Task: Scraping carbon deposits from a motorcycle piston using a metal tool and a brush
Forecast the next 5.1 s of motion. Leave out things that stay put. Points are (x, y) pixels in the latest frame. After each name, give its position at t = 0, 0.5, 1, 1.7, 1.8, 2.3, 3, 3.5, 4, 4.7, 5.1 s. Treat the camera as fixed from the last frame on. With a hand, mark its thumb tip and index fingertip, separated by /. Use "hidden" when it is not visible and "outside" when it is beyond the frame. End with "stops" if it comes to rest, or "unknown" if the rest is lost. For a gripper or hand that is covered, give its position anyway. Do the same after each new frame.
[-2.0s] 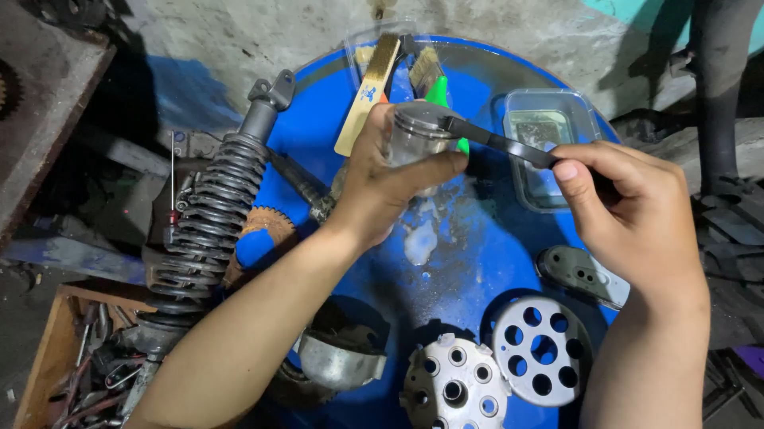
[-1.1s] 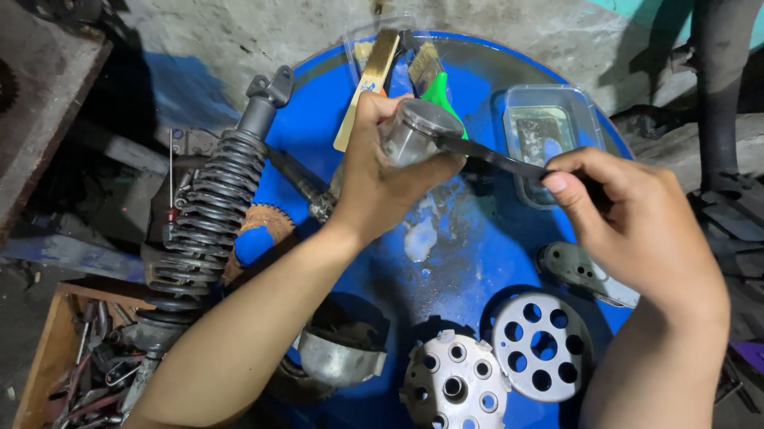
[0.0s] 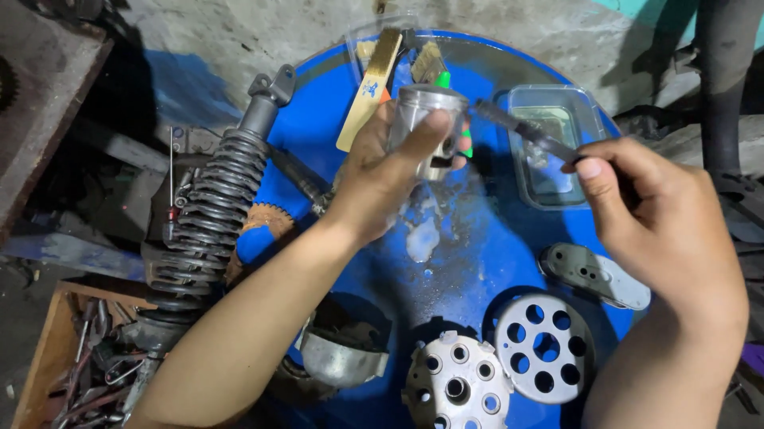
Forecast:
silver metal piston: (429, 130) (431, 134) (440, 143) (424, 134) (421, 131) (435, 145) (433, 144) (433, 148) (436, 153) (442, 147) (429, 133)
flat dark metal scraper: (535, 136) (502, 145) (516, 142) (515, 153) (511, 152) (517, 134) (499, 154) (520, 143) (504, 150) (491, 152) (529, 119)
left hand: (444, 120)/(451, 105) (398, 98)/(455, 120) (411, 111)/(455, 138) (389, 102)/(442, 80) (381, 101)/(444, 77) (392, 104)/(460, 122) (394, 101)/(461, 98) (392, 95)/(468, 112) (395, 101)/(475, 121) (391, 108)/(474, 120) (435, 127)/(418, 107)
right hand: (585, 165)/(581, 174) (550, 173)/(543, 175) (574, 167)/(569, 165) (570, 181)/(563, 175) (564, 180)/(559, 166) (570, 163)/(564, 156) (552, 174)/(545, 183) (578, 161)/(568, 168) (556, 176)/(549, 182) (544, 174)/(538, 182) (585, 150)/(576, 166)

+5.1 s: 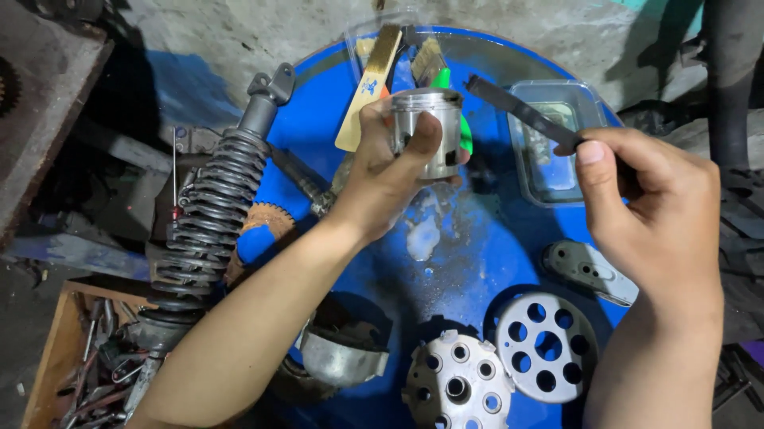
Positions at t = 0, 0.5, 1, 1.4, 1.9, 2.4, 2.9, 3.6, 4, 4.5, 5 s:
silver metal piston: (426, 130) (435, 133) (433, 135) (437, 139) (441, 139) (442, 145) (427, 142) (435, 146) stops
flat dark metal scraper: (528, 114) (509, 133) (500, 135) (517, 138) (524, 132) (509, 153) (518, 140) (527, 144) (522, 146) stops
left hand: (430, 124)/(415, 103) (402, 101)/(459, 105) (397, 100)/(455, 94) (420, 118)/(455, 92) (405, 106)/(457, 105) (412, 111)/(465, 113) (377, 91)/(465, 115) (399, 104)/(451, 105) (401, 102)/(457, 110) (392, 98)/(460, 115) (406, 101)/(446, 112)
right hand: (585, 145)/(577, 162) (564, 157)/(557, 170) (551, 157)/(547, 170) (567, 151)/(563, 179) (580, 137)/(591, 149) (562, 149)/(585, 165) (575, 142)/(595, 162) (584, 138)/(603, 156) stops

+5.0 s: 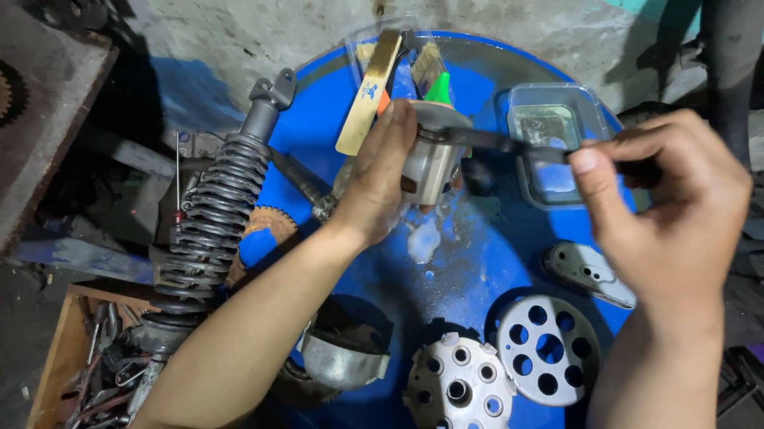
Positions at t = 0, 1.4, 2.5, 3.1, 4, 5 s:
left hand: (404, 105)/(445, 116) (390, 105)/(446, 111) (386, 108)/(449, 105) (389, 109)/(450, 106) (399, 115)/(451, 106) (381, 106)/(440, 117)
right hand: (580, 144)/(601, 164) (571, 145)/(594, 165) (571, 153)/(598, 171) (566, 153)/(591, 173) stops

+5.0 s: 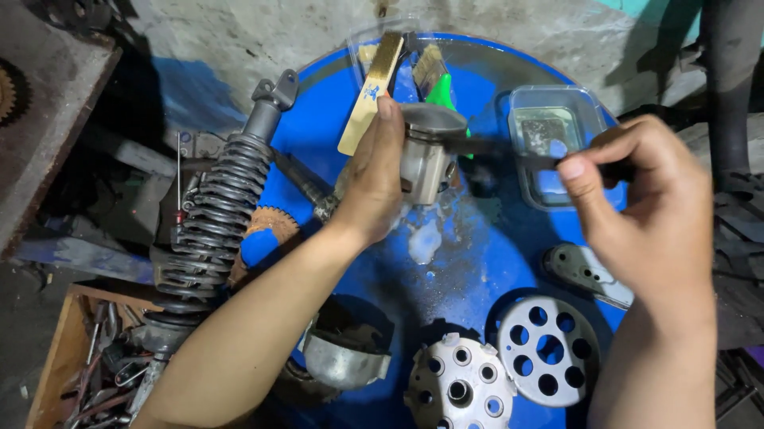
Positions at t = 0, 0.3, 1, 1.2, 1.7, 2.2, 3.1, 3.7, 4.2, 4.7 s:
flat dark metal scraper: (513, 156) (519, 152) (523, 153) (494, 163) (517, 152) (502, 163) (524, 157) (526, 154) (516, 156) (515, 158)
left hand: (384, 108)/(442, 118) (384, 106)/(441, 117) (389, 108)/(435, 120) (402, 114)/(447, 125) (395, 107)/(437, 119) (395, 109)/(437, 118) (394, 110)/(444, 122) (392, 111)/(440, 120) (396, 111)/(451, 120) (389, 110)/(442, 117)
right hand: (565, 156)/(592, 174) (574, 153)/(602, 170) (576, 153)/(602, 175) (543, 166)/(571, 184) (572, 151)/(599, 174) (558, 158)/(583, 177) (578, 153)/(600, 173) (583, 152)/(606, 173) (571, 153)/(597, 174) (570, 152)/(599, 175)

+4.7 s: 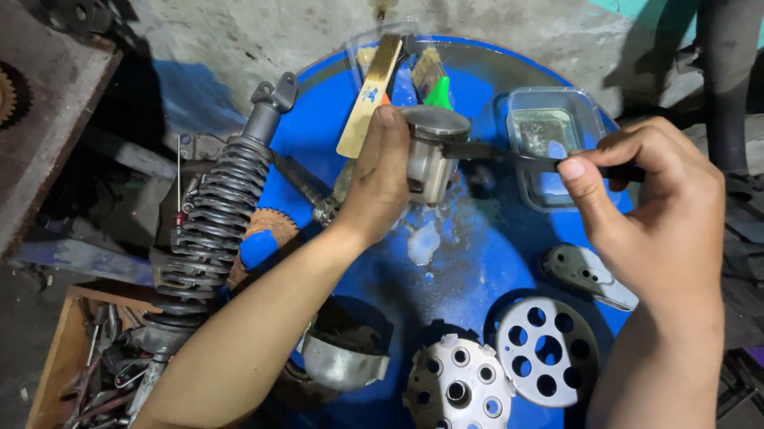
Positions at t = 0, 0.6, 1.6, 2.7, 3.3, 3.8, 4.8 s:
flat dark metal scraper: (512, 160) (495, 168) (489, 173) (516, 156) (498, 166) (514, 158) (528, 152)
left hand: (387, 112)/(439, 119) (402, 118)/(455, 126) (401, 121)/(434, 137) (376, 110)/(388, 93) (388, 117)/(437, 125) (381, 113)/(430, 120) (383, 114)/(436, 118)
right hand: (567, 154)/(596, 176) (547, 163)/(573, 183) (542, 167)/(564, 184) (568, 152)/(597, 173) (548, 164)/(570, 181) (566, 154)/(597, 173) (580, 147)/(604, 170)

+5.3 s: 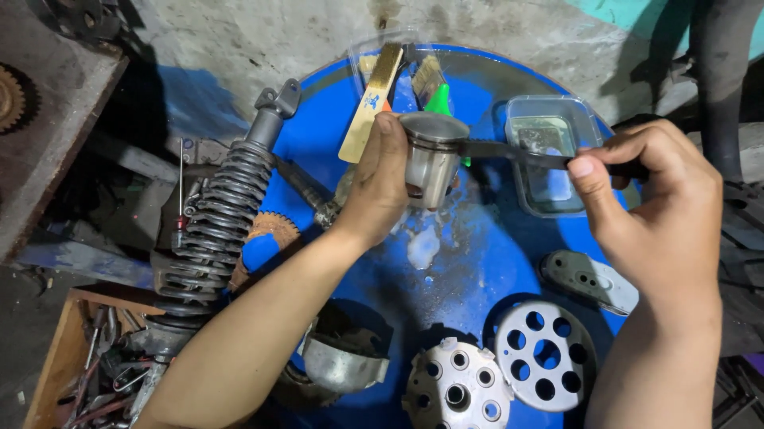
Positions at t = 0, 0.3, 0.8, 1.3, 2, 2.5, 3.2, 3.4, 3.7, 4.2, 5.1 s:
flat dark metal scraper: (524, 157) (508, 164) (514, 164) (526, 155) (496, 170) (493, 171) (514, 158) (513, 160) (504, 170) (513, 166) (528, 175)
left hand: (386, 121)/(434, 129) (388, 121)/(434, 131) (382, 120)/(433, 125) (379, 117)/(429, 125) (395, 121)/(440, 128) (396, 125)/(439, 128) (401, 128)/(433, 132) (413, 146)/(429, 131) (459, 203)/(436, 129) (470, 191)/(436, 130) (464, 191)/(433, 129)
right hand: (575, 153)/(597, 174) (559, 159)/(586, 176) (564, 157)/(569, 163) (578, 151)/(587, 162) (549, 164)/(553, 176) (547, 164)/(551, 177) (567, 154)/(571, 169) (566, 157)/(571, 170) (558, 164)/(561, 177) (566, 162)/(571, 177) (573, 164)/(592, 179)

